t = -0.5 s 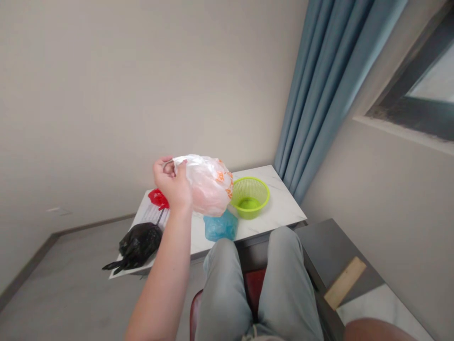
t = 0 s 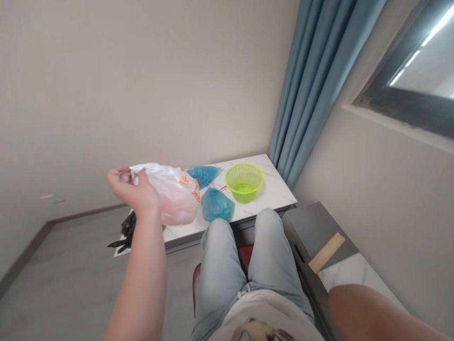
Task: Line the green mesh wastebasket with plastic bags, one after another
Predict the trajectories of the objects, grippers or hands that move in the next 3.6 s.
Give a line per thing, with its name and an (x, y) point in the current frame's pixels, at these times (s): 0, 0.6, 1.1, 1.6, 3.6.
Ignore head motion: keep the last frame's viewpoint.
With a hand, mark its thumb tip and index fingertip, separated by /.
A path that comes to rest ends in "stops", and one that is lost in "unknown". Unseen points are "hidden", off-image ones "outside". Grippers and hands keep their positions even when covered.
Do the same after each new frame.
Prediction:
white plastic bag with orange print: (172, 195) (175, 202) (179, 199) (179, 203) (179, 203)
blue plastic bag with red drawstring: (217, 206) (217, 206) (217, 206) (219, 204) (246, 230)
left hand: (145, 173)/(127, 168) (152, 188)/(147, 183) (173, 200)/(165, 196) (215, 193)/(212, 193) (234, 191)/(224, 197)

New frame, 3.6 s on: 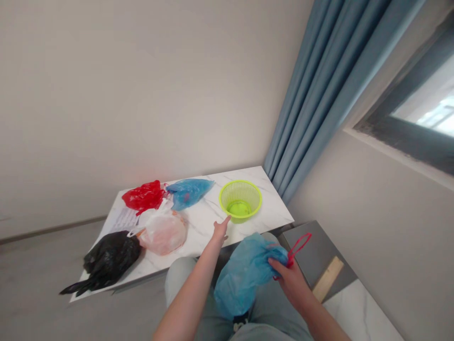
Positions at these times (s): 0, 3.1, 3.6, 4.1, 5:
blue plastic bag with red drawstring: (247, 272) (259, 252) hidden hidden hidden
green mesh wastebasket: (240, 201) (263, 271) (272, 278) (259, 265) (238, 222)
left hand: (230, 215)/(218, 219) (237, 287)/(237, 264) (243, 294)/(243, 267) (238, 277)/(237, 262) (227, 239)/(226, 230)
right hand: (269, 259)/(268, 248) (277, 232)/(255, 239) unknown

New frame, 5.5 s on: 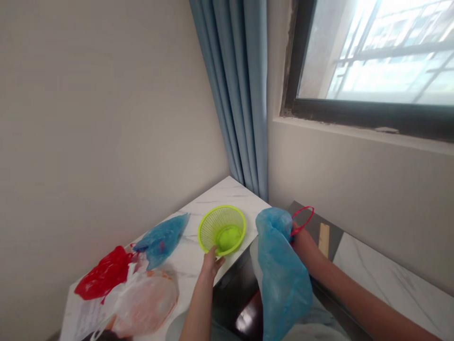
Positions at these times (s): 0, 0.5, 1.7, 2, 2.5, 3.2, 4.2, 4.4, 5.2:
blue plastic bag with red drawstring: (282, 270) (271, 287) (258, 255) (259, 267) (281, 290) (265, 298) (241, 290) (241, 280) (250, 285)
left hand: (218, 247)/(214, 245) (266, 268)/(255, 237) (240, 266)/(243, 254) (236, 264)/(239, 261) (250, 268)/(250, 267) (246, 271)/(243, 260) (214, 271)/(215, 268) (211, 276)/(213, 273) (221, 276)/(222, 281)
right hand: (277, 241)/(274, 229) (266, 254)/(250, 237) (269, 253)/(269, 253) (277, 254)/(274, 252) (284, 228)/(281, 223) (255, 270)/(263, 271) (253, 247)/(254, 252) (262, 230)/(261, 235) (267, 244)/(259, 231)

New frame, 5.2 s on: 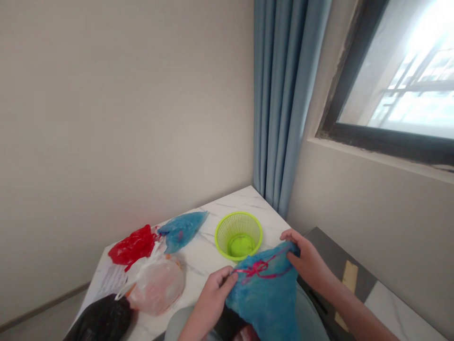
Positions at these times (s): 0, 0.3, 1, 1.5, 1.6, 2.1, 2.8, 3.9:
blue plastic bag with red drawstring: (265, 293) (259, 292) (257, 305) (267, 305) (266, 305) (260, 287) (259, 303) (263, 282)
left hand: (238, 275)/(237, 281) (213, 262)/(213, 260) unknown
right hand: (288, 257)/(282, 242) (301, 268)/(286, 256) (266, 278)/(263, 278) (283, 254)/(276, 268) (284, 282)/(268, 272) (297, 246)/(292, 241) (284, 249)/(285, 252) (293, 240)/(291, 238)

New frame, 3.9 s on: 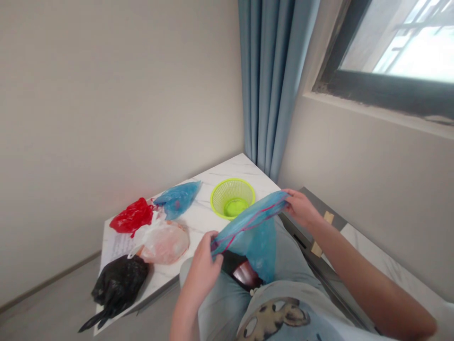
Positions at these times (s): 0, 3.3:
blue plastic bag with red drawstring: (254, 232) (226, 210)
left hand: (218, 252)/(219, 234) (206, 211)/(209, 211)
right hand: (281, 198)/(279, 196) (234, 198)/(234, 197)

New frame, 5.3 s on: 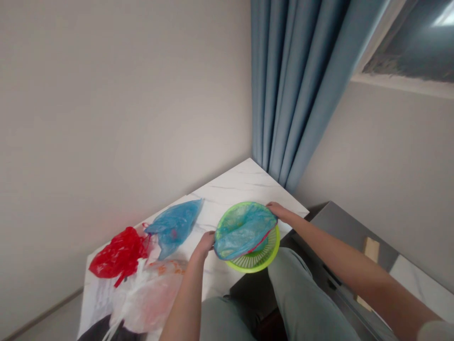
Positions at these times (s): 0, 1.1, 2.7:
blue plastic bag with red drawstring: (244, 232) (247, 236) (247, 245)
left hand: (221, 230)/(220, 231) (233, 276)/(229, 264) (226, 267)/(224, 255)
right hand: (265, 210)/(265, 211) (276, 257)/(272, 257) (285, 299)/(272, 278)

